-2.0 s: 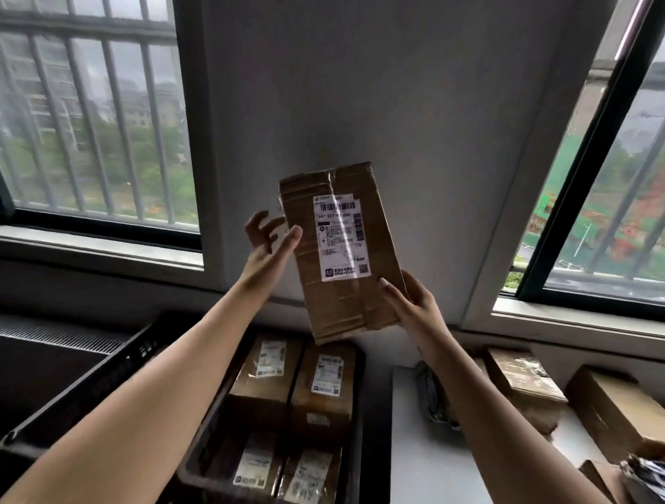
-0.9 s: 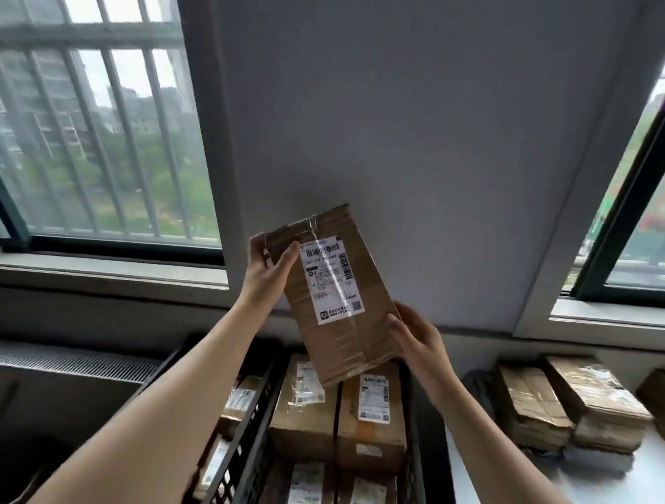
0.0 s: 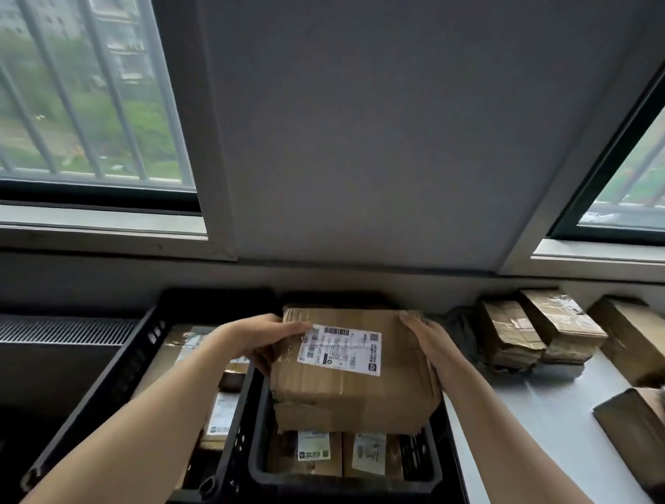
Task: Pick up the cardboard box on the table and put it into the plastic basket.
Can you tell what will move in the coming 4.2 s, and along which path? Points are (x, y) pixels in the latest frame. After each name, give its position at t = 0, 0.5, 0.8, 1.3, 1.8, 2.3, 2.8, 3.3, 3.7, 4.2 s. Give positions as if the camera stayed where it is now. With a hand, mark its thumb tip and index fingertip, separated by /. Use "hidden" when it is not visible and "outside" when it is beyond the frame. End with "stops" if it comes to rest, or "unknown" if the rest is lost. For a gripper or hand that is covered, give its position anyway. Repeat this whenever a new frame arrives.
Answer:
large cardboard box with white label: (353, 369) (334, 415) (343, 419) (333, 417) (343, 406) (343, 406) (343, 406) hidden hidden hidden
small tape-wrapped cardboard box: (562, 324) (562, 324) (562, 324) (562, 324) (562, 324) (562, 324) (562, 324) (562, 324) (562, 322) (601, 310)
left hand: (312, 325)/(296, 342) (300, 385)/(275, 378) (306, 396)/(287, 364) (302, 396)/(288, 368) (346, 363)/(335, 340) (522, 335)/(514, 335) (574, 315)/(571, 323) (585, 291)/(586, 299) (574, 314)/(571, 321) (600, 286)/(593, 282)
right hand: (400, 312)/(396, 324) (376, 365)/(388, 363) (382, 387)/(398, 386) (374, 389)/(386, 395) (394, 372)/(412, 361) (535, 348)/(529, 347) (608, 345)/(594, 345) (647, 307)/(636, 314) (600, 337)/(606, 333) (645, 301)/(651, 293)

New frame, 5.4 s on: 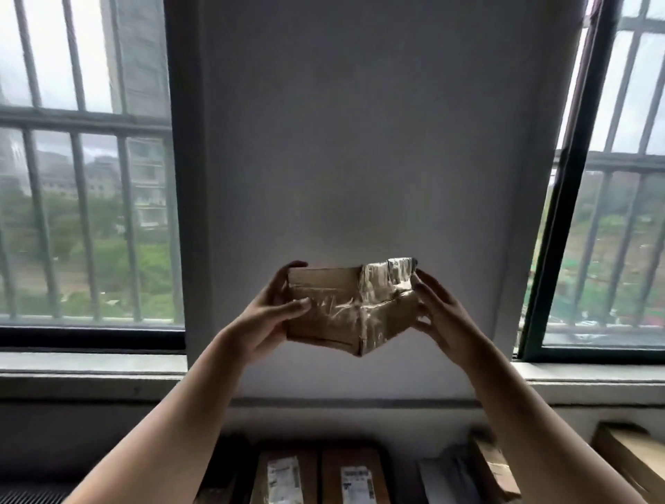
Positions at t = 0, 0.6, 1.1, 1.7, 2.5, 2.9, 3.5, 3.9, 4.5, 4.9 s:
small tape-wrapped cardboard box: (351, 307) (319, 289) (303, 288) (306, 281) (274, 285) (281, 283) (284, 292) (289, 287) (285, 304) (286, 302)
left hand: (316, 310)/(312, 269) (253, 256)/(260, 239) (253, 272)/(260, 251) (271, 268)/(246, 230) (251, 294)/(236, 254) (231, 279)/(245, 262) (203, 270)/(238, 278) (239, 302)/(228, 270) (242, 331)/(225, 281) (213, 305)/(224, 294)
right hand: (409, 279)/(406, 272) (343, 271)/(349, 257) (370, 248)/(351, 245) (336, 275)/(355, 248) (304, 280)/(316, 262) (307, 290)/(342, 266) (301, 311)/(333, 279) (331, 305)/(338, 293) (344, 286)/(334, 288) (318, 322)/(331, 302)

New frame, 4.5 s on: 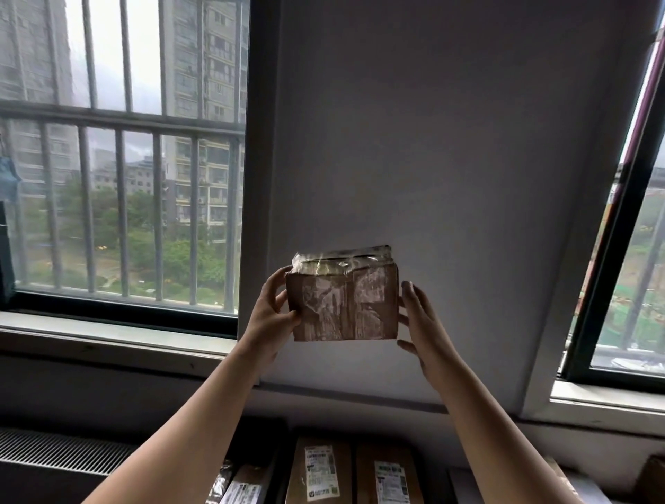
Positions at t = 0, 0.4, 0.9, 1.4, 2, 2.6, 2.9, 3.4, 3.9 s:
small tape-wrapped cardboard box: (343, 295) (344, 294) (354, 307) (356, 294) (348, 329) (345, 380) (319, 387) (209, 439) outside
left hand: (307, 315)/(295, 269) (288, 289)/(295, 280) (309, 307)/(308, 285) (316, 306)/(306, 275) (317, 315)/(296, 287) (340, 359)/(326, 337) (314, 358)/(288, 353) (204, 410)/(198, 416) outside
right hand: (406, 281)/(394, 283) (378, 313)/(390, 296) (399, 297)/(397, 306) (370, 334)/(414, 282) (375, 342)/(401, 319) (383, 356)/(394, 331) (328, 394)/(337, 364) (225, 421)/(227, 434) outside/(239, 495)

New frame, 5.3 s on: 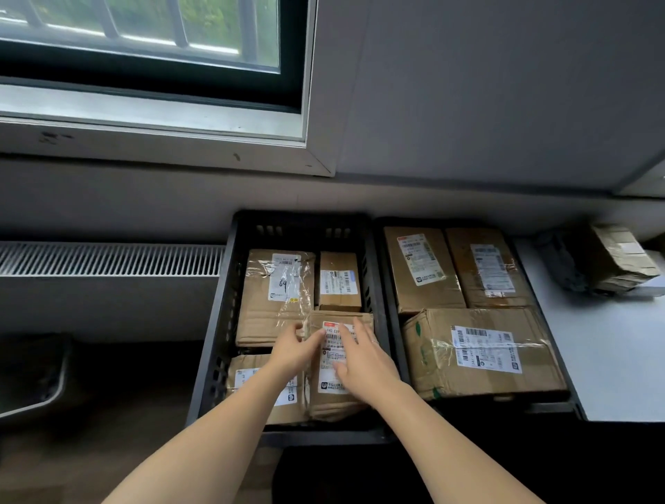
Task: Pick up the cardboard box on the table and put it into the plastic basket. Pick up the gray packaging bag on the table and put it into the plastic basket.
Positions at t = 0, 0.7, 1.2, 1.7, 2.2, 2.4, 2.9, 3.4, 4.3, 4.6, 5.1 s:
small tape-wrapped cardboard box: (339, 364) (363, 361) stops
gray plastic packaging bag: hidden hidden outside outside outside outside outside (661, 263) stops
left hand: (325, 327)/(306, 324) (435, 299)/(431, 300) outside outside outside outside outside outside outside outside outside
right hand: (334, 358)/(342, 317) (453, 317)/(450, 297) outside outside outside outside outside outside outside outside outside

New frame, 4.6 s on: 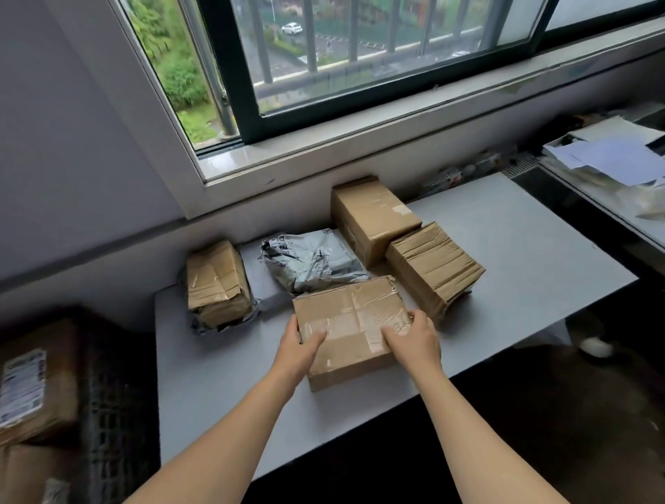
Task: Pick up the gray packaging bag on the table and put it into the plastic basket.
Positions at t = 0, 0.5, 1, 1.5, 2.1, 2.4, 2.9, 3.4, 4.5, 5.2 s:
cardboard box with yellow-marked label: (351, 330) (282, 334) outside outside outside outside outside hidden hidden hidden
left hand: (321, 328)/(309, 311) (200, 363)/(193, 342) outside unknown
right hand: (384, 328)/(406, 316) (308, 354)/(334, 328) outside unknown

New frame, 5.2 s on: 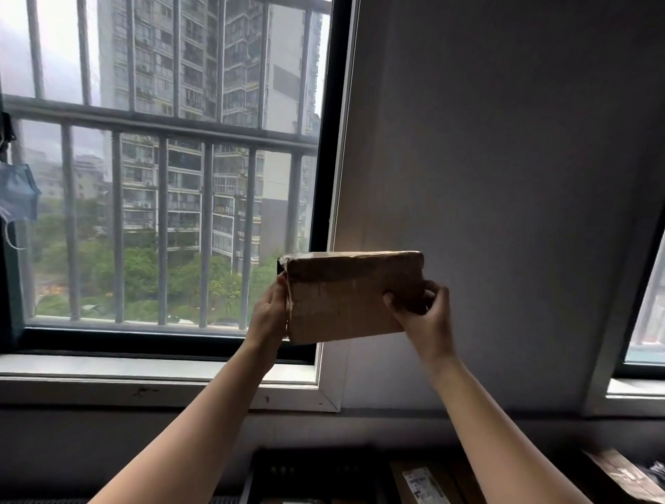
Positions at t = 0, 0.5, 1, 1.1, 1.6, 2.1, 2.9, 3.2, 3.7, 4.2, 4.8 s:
cardboard box with yellow-marked label: (351, 296) (347, 304) (342, 289) (340, 292) (321, 296) (336, 302) (338, 325) (335, 319) (333, 323) (329, 326) (342, 307)
left hand: (284, 272)/(301, 273) (280, 284)/(303, 289) (301, 318)/(288, 278) (298, 322)/(287, 282) (289, 330)/(286, 307) (252, 291)/(274, 295) (268, 339)/(282, 318) (277, 314)/(280, 311) (281, 321)/(275, 314) (289, 336)/(283, 320) (288, 324)/(297, 325)
right hand: (385, 301)/(416, 283) (384, 296)/(399, 289) (378, 325)/(395, 308) (379, 322)/(395, 302) (347, 335)/(363, 304) (407, 309)/(392, 316) (400, 319)/(387, 323) (377, 348)/(380, 334) (376, 350)/(377, 337) (384, 337)/(386, 317) (361, 332)/(376, 305)

